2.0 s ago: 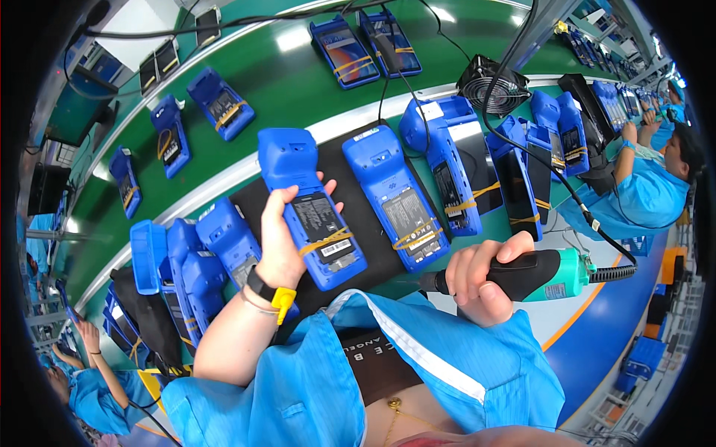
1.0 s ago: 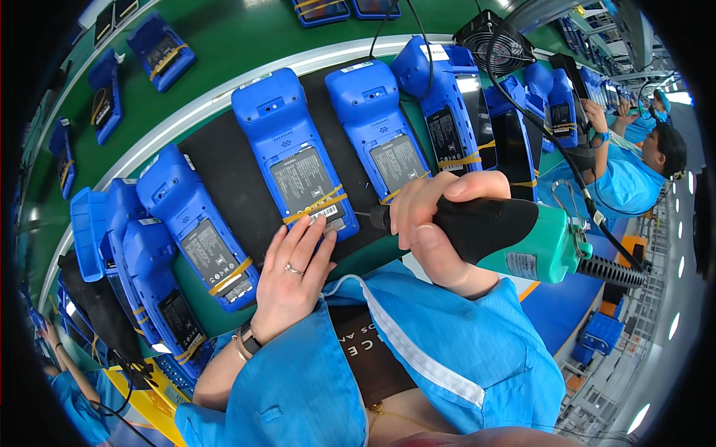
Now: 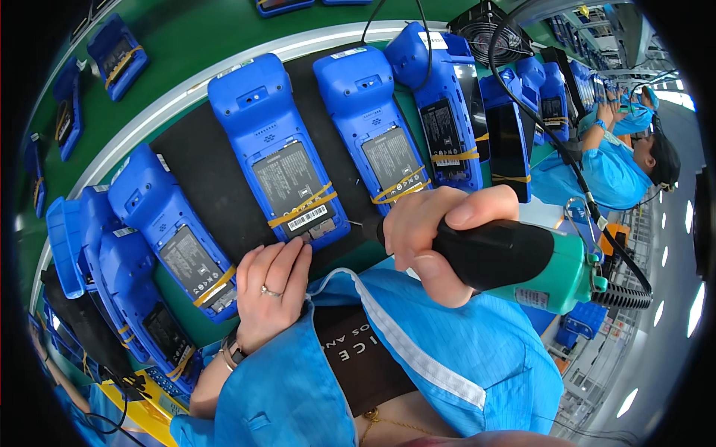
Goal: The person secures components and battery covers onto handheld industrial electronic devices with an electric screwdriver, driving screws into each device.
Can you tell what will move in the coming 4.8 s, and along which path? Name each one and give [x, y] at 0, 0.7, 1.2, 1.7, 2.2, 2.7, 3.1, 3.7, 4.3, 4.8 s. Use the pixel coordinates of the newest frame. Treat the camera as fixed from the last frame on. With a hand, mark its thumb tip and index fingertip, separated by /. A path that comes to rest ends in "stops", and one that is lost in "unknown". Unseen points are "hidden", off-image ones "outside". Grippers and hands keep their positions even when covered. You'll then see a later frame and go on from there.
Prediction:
green and black electric screwdriver: [517, 261] [495, 266] [486, 281] [527, 261] [522, 198] [487, 170] [479, 174] [464, 211] [488, 140] [382, 219]
left hand: [296, 271]/[304, 249] [298, 269]/[309, 246] [298, 270]/[309, 246] [298, 266]/[310, 244] [312, 250]/[311, 211] [325, 251]/[328, 221] [325, 246]/[323, 219] [325, 247]/[324, 218] [326, 250]/[327, 222] [315, 282]/[322, 255]
right hand: [392, 266]/[452, 217] [383, 259]/[428, 223] [374, 254]/[403, 245] [419, 264]/[484, 196] [409, 201]/[465, 117] [373, 190]/[446, 108] [367, 193]/[427, 126] [342, 215]/[378, 156] [394, 186]/[449, 114] [295, 267]/[306, 172]

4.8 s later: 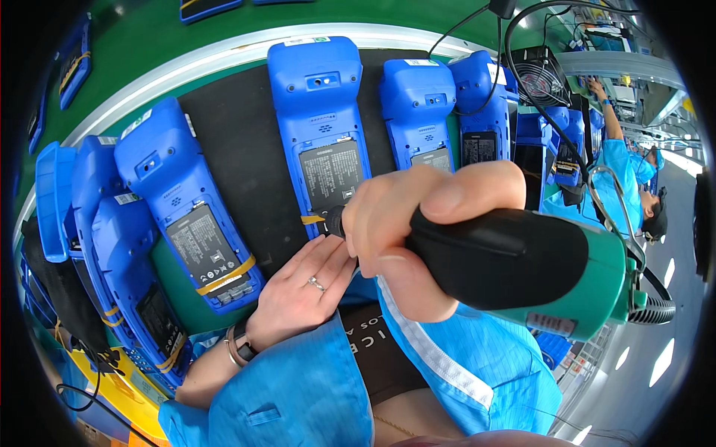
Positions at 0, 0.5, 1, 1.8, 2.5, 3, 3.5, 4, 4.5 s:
green and black electric screwdriver: [517, 266] [485, 281] [491, 289] [486, 333] [449, 357] [533, 355] [573, 315] [578, 269] [568, 234]
blue handheld terminal with rubber band: [324, 140] [332, 142] [330, 140] [331, 144] [333, 142] [327, 145] [335, 167] outside outside
left hand: [334, 284]/[349, 258] [335, 281]/[350, 256] [322, 297]/[334, 274] [312, 298]/[320, 281] [311, 299]/[317, 281] [313, 295]/[318, 279] [304, 107]/[266, 9] outside outside
right hand: [387, 288]/[470, 211] [337, 259]/[366, 214] [347, 246]/[374, 226] [366, 311]/[415, 294] [332, 313]/[355, 312] [462, 348]/[530, 299] [545, 318]/[576, 281] [559, 265]/[564, 236] [540, 217]/[550, 198]

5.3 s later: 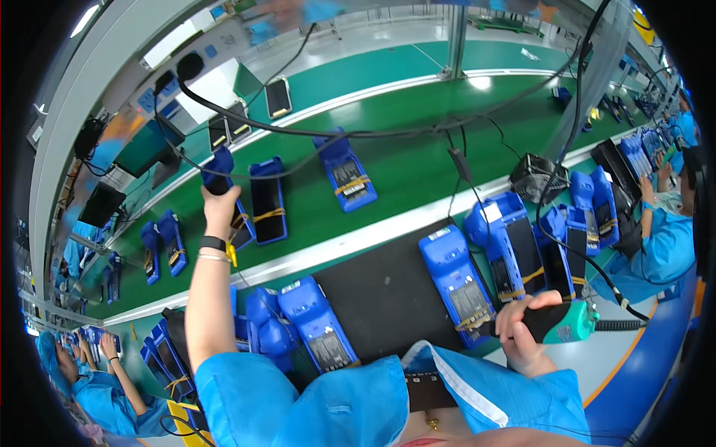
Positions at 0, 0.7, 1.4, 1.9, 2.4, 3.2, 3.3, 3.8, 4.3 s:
green and black electric screwdriver: [556, 322] [564, 344] [543, 292] [555, 327] [559, 360] [559, 367] [562, 369] [563, 371] [544, 349]
blue handheld terminal with rubber band: [228, 199] [414, 290] [413, 293] [413, 293] [413, 293] [412, 293] [410, 291] [419, 299] [429, 310]
blue handheld terminal with rubber band: [267, 201] [267, 201] [257, 193] [366, 315] [364, 310] [367, 316] [367, 316] [367, 316] [363, 309]
left hand: [236, 187]/[210, 181] [402, 280]/[355, 246] [267, 185]/[253, 186] [380, 312]/[395, 301] [357, 335]/[330, 301] [432, 296]/[408, 253] [427, 294]/[397, 252] [405, 309]/[381, 273] [373, 374]/[378, 337]
right hand: [515, 326]/[536, 300] [528, 349]/[550, 326] [504, 296]/[519, 269] [517, 332]/[532, 303] [512, 370]/[539, 345] [522, 378]/[540, 349] [519, 379]/[543, 356] [522, 381]/[544, 354] [501, 361]/[521, 332]

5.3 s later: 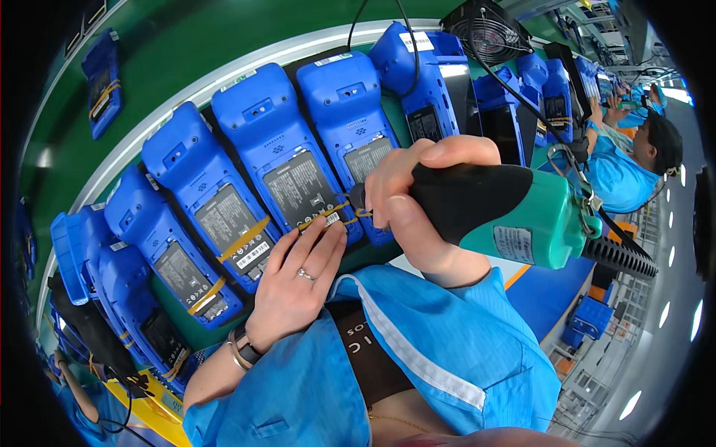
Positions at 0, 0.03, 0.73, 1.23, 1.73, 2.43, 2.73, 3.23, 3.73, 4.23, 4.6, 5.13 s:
green and black electric screwdriver: [498, 210] [497, 209] [469, 222] [533, 213] [557, 275] [546, 237] [536, 221] [530, 231] [526, 248] [529, 272] [535, 281] [507, 263]
blue handheld terminal with rubber band: [286, 165] [286, 165] [284, 165] [287, 171] [278, 183] [278, 183] [278, 183] [278, 183] [278, 183] [278, 183] [296, 162] [293, 163]
left hand: [323, 271]/[338, 238] [323, 271]/[338, 238] [324, 273]/[337, 240] [328, 266]/[330, 236] [307, 257]/[307, 247] [71, 270]/[78, 270] [73, 278]/[68, 274] [280, 293]/[279, 275] [335, 256]/[346, 227] [323, 266]/[333, 247] [315, 262]/[332, 241] [317, 265]/[334, 245]
right hand: [381, 199]/[424, 150] [379, 198]/[422, 149] [345, 190]/[372, 159] [436, 217]/[470, 149] [469, 291]/[530, 189] [496, 240]/[516, 184] [490, 221]/[505, 179] [485, 231]/[501, 188] [474, 242]/[504, 206] [464, 273]/[498, 222] [443, 274]/[500, 233] [403, 257]/[450, 219]

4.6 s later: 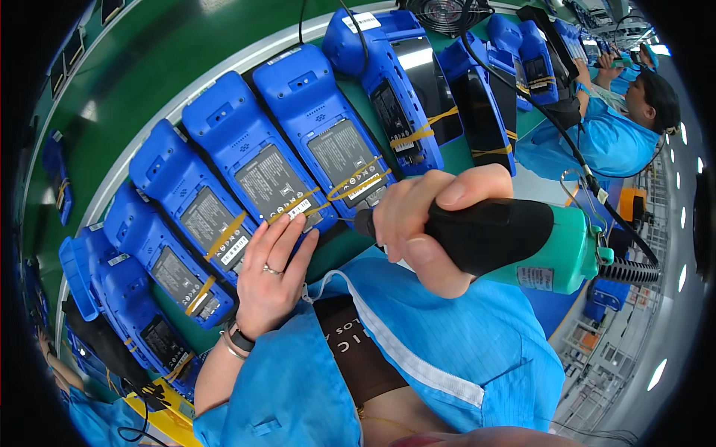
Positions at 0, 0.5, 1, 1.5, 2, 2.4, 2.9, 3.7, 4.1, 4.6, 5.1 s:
green and black electric screwdriver: [509, 240] [474, 224] [448, 254] [497, 228] [507, 228] [441, 237] [368, 207] [371, 248] [373, 227] [326, 233] [304, 266]
left hand: [300, 256]/[312, 233] [302, 259]/[315, 237] [302, 264]/[315, 237] [305, 262]/[313, 235] [266, 269]/[256, 258] [82, 343]/[81, 331] [78, 333]/[79, 327] [132, 358]/[124, 337] [285, 287]/[291, 251] [280, 283]/[288, 251] [281, 286]/[285, 264]
right hand: [403, 244]/[453, 189] [362, 233]/[399, 184] [337, 237]/[358, 218] [377, 255]/[412, 208] [424, 254]/[463, 157] [326, 276]/[352, 189] [286, 225]/[312, 150] [277, 260]/[305, 172] [273, 232]/[274, 177] [246, 238]/[221, 192] [222, 252]/[200, 225]

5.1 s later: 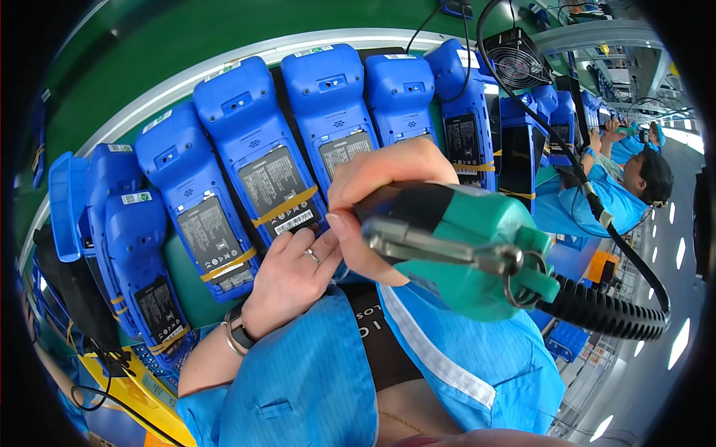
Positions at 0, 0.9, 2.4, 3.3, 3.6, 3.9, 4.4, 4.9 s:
green and black electric screwdriver: [453, 244] [520, 280] [505, 284] [468, 221] [472, 222] [465, 248] [453, 247] [443, 246]
blue handheld terminal with rubber band: [336, 136] [342, 145] [340, 143] [262, 151] [264, 153] [256, 149] [251, 144] [259, 154]
left hand: [322, 266]/[335, 244] [325, 249]/[334, 220] [327, 245]/[336, 218] [328, 230]/[336, 194] [327, 229]/[339, 190] [326, 223]/[334, 185] [280, 227]/[274, 196] [280, 240]/[278, 212]
right hand: [331, 214]/[350, 179] [417, 277]/[466, 234] [406, 270]/[448, 246] [426, 245]/[439, 201] [426, 255]/[441, 214] [421, 282]/[433, 244] [401, 280]/[423, 238] [396, 275]/[409, 232]

